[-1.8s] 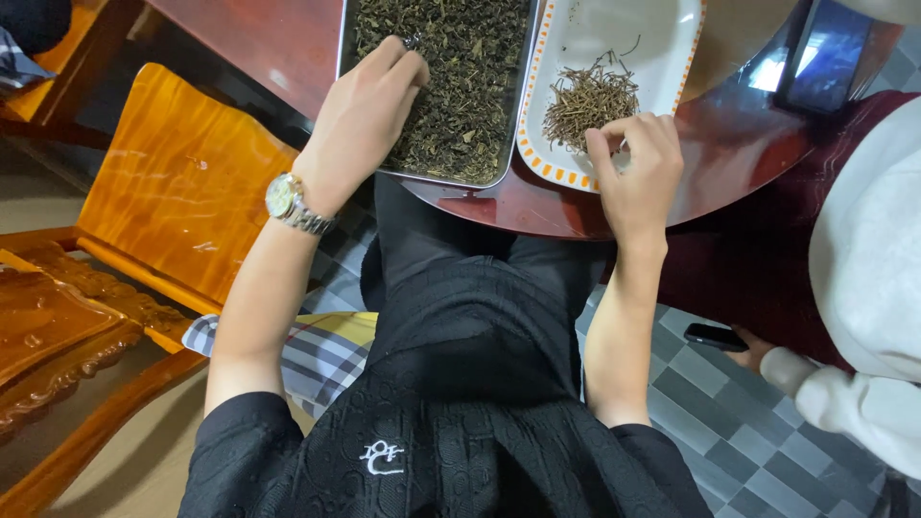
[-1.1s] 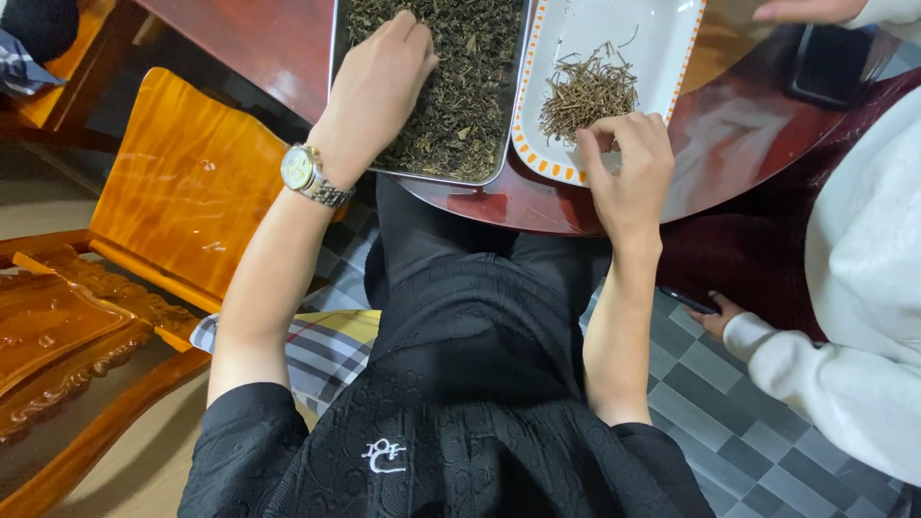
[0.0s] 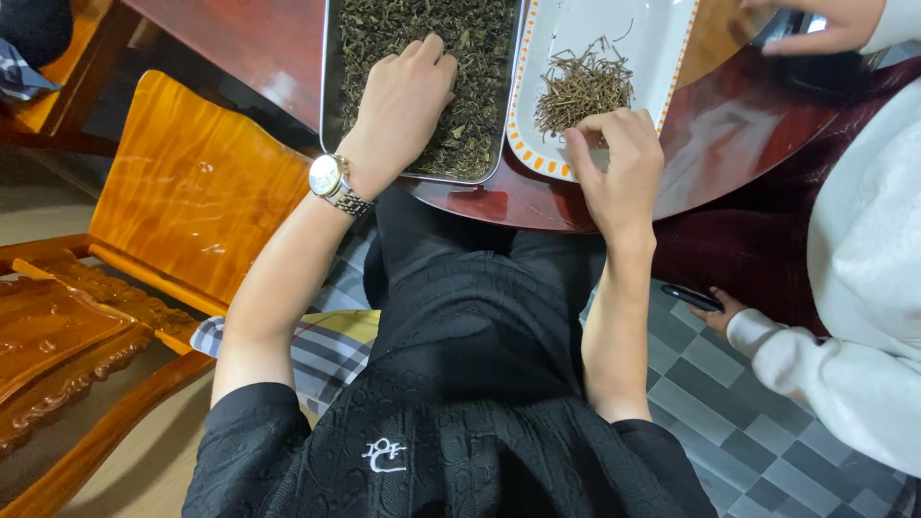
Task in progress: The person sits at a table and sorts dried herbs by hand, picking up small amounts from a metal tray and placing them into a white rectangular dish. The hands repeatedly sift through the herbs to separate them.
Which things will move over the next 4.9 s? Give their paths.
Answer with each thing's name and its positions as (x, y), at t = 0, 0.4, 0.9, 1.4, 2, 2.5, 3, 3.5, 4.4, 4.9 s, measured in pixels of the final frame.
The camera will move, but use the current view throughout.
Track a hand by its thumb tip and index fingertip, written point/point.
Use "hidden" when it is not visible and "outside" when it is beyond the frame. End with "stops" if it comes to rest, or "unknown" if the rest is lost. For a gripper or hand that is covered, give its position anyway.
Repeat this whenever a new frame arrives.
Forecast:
dried herb sprig: hidden hidden hidden hidden hidden hidden hidden hidden (467, 121) (512, 118)
left hand: (439, 86)/(436, 89) (438, 76)/(434, 86) (421, 122)/(419, 128) (397, 97)/(404, 106) (413, 61)/(424, 64) (433, 107)/(421, 97) (447, 92)/(440, 88) (433, 76)/(438, 84) (457, 126)/(455, 124) (504, 117)/(500, 114)
right hand: (568, 125)/(575, 139) (568, 125)/(575, 138) (423, 137)/(443, 129) (550, 109)/(548, 122) (587, 116)/(583, 127) (582, 121)/(579, 130) (580, 122)/(580, 128) (579, 123)/(578, 128) (465, 126)/(477, 127) (526, 115)/(525, 128)

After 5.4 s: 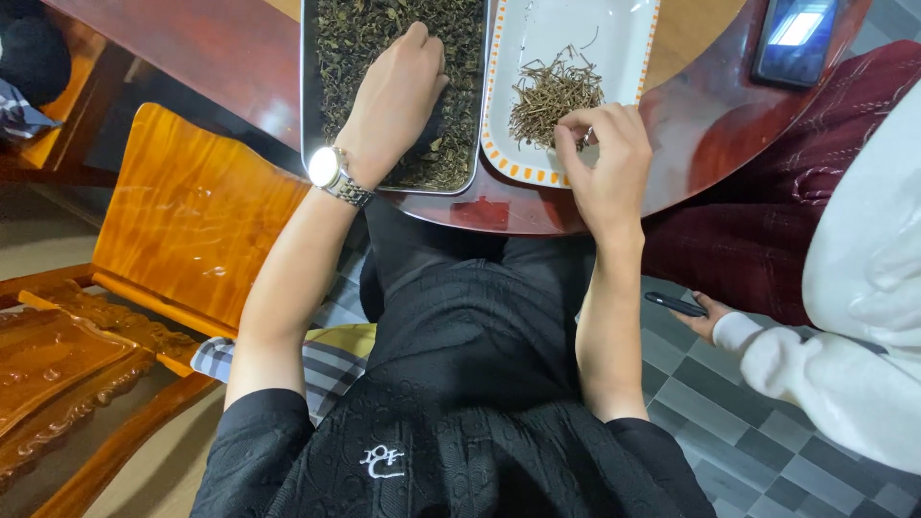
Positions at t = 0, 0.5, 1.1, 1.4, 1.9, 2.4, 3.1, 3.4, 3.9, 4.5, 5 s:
dried herb sprig: hidden hidden hidden hidden hidden hidden (471, 125) (475, 130) (549, 139) hidden hidden
left hand: (438, 76)/(430, 74) (428, 55)/(428, 50) (428, 62)/(435, 72) (435, 62)/(424, 67) (443, 64)/(452, 69) (456, 64)/(446, 66) (469, 141)/(457, 135) (466, 143)/(458, 139) (542, 150)/(526, 138) (503, 127)/(504, 117) (402, 77)/(405, 54)
right hand: (565, 125)/(562, 133) (555, 124)/(554, 133) (550, 127)/(549, 137) (548, 127)/(545, 135) (551, 129)/(550, 133) (555, 128)/(559, 130) (479, 130)/(499, 128) (479, 131)/(489, 132) (563, 139)/(566, 139) (573, 124)/(585, 128) (547, 123)/(556, 119)

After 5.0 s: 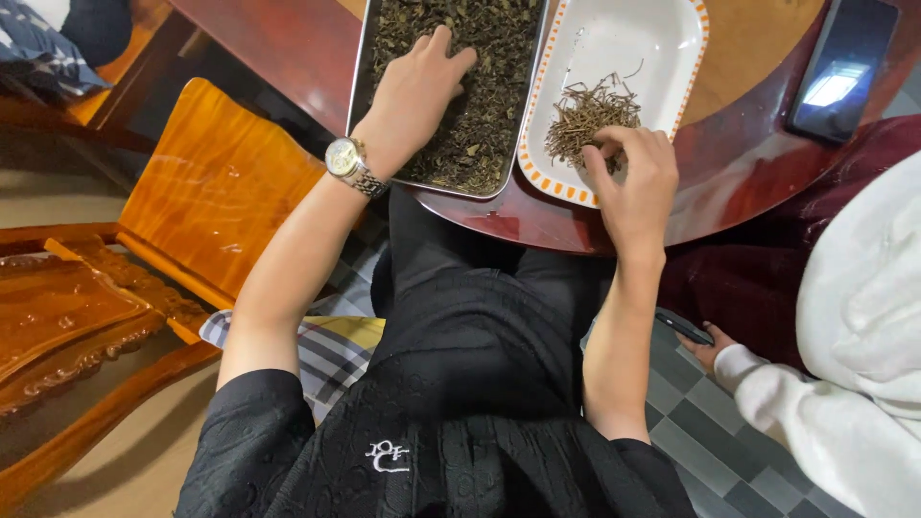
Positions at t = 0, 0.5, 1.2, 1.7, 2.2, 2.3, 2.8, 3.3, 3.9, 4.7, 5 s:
left hand: (450, 83)/(458, 62) (453, 46)/(427, 60) (367, 117)/(382, 123) (411, 121)/(392, 124) (414, 137)/(404, 137) (414, 136)/(410, 134) (424, 111)/(423, 117) (419, 123)/(412, 138) (470, 161)/(469, 165) (413, 69)/(412, 53) (408, 66)/(410, 57)
right hand: (586, 144)/(595, 142) (590, 145)/(594, 146) (590, 146)/(592, 147) (589, 144)/(592, 147) (590, 146)/(592, 147) (590, 145)/(592, 148) (591, 144)/(589, 148) (530, 152)/(542, 150) (473, 158)/(475, 159) (590, 135)/(589, 139) (590, 137)/(588, 142)

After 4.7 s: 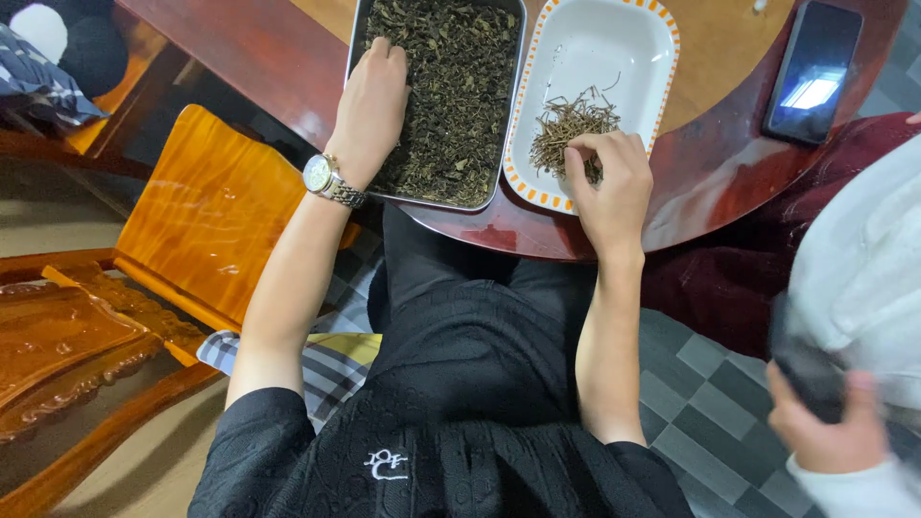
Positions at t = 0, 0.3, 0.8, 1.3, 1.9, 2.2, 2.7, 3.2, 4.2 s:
left hand: (400, 91)/(399, 77) (396, 89)/(397, 81) (372, 95)/(394, 87) (368, 94)/(387, 90) (376, 85)/(395, 78) (382, 82)/(398, 74) (365, 86)/(390, 76) (413, 102)/(407, 94) (406, 153)/(405, 150)
right hand: (571, 147)/(571, 151) (571, 149)/(570, 154) (571, 150)/(568, 156) (568, 148)/(566, 156) (567, 149)/(565, 154) (566, 149)/(565, 153) (567, 150)/(565, 155) (562, 151)/(565, 150) (436, 142)/(441, 149)

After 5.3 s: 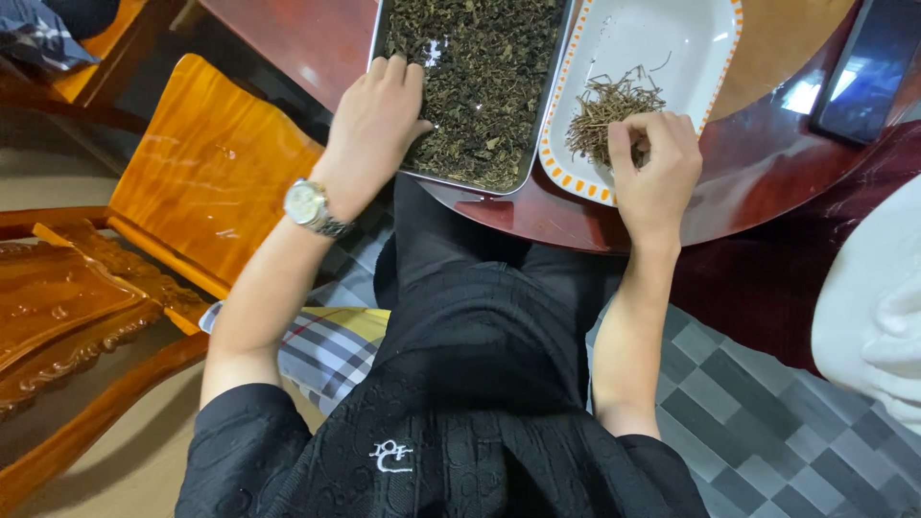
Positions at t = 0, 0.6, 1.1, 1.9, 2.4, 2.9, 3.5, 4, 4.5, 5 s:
left hand: (425, 131)/(410, 93) (425, 75)/(416, 68) (437, 88)/(429, 85) (476, 125)/(472, 122) (470, 132)/(465, 130) (435, 126)/(414, 122) (426, 113)/(421, 122) (505, 143)/(498, 146) (456, 112)/(483, 112) (490, 119)/(497, 113)
right hand: (616, 121)/(619, 141) (615, 122)/(616, 143) (617, 127)/(617, 143) (502, 127)/(509, 130) (479, 124)/(484, 129) (615, 121)/(628, 152) (596, 132)/(609, 128) (528, 140)/(532, 146) (606, 126)/(609, 122) (605, 127)/(615, 121)

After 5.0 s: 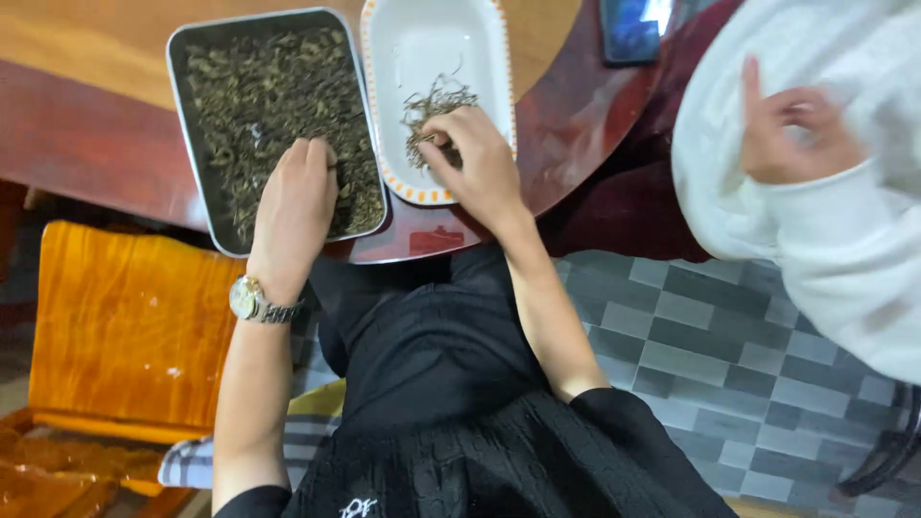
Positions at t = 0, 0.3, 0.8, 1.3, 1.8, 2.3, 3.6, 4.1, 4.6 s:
left hand: (325, 176)/(326, 169) (333, 180)/(329, 178) (341, 183)/(328, 182) (342, 187)/(329, 185) (339, 189)/(325, 189) (317, 195)/(299, 197) (285, 192)/(280, 197) (284, 194)/(279, 201) (349, 178)/(350, 177)
right hand: (419, 143)/(425, 135) (422, 143)/(426, 138) (425, 146)/(426, 142) (426, 149)/(428, 145) (485, 147)/(490, 158) (365, 177)/(379, 156) (333, 155)/(334, 156) (323, 163)/(334, 168) (365, 173)/(372, 178)

